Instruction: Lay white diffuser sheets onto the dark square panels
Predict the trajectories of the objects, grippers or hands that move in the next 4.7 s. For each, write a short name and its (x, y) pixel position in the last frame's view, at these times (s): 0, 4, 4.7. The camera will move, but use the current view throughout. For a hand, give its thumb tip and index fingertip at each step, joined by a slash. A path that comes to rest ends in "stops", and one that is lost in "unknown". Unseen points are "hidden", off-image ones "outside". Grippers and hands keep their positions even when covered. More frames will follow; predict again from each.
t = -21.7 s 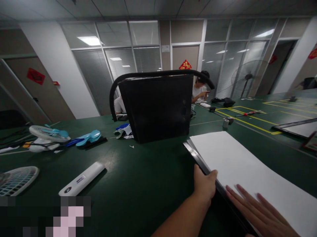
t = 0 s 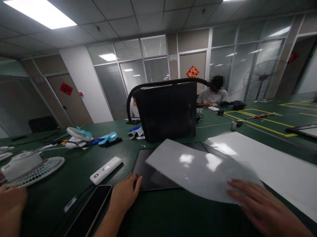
dark flat panel: (166, 169) (190, 190) (184, 189)
translucent white diffuser sheet: (203, 170) (192, 184) (184, 187)
left hand: (140, 177)/(139, 181) (141, 222)/(130, 186) (142, 222)/(145, 195)
right hand: (239, 202)/(224, 190) (252, 209)/(239, 198) (243, 211)/(232, 198)

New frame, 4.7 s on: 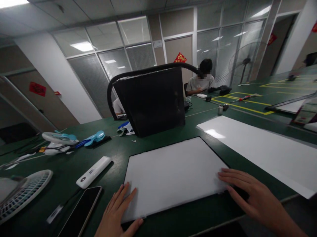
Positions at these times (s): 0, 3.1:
left hand: (135, 217)/(135, 191) (133, 214)/(114, 184)

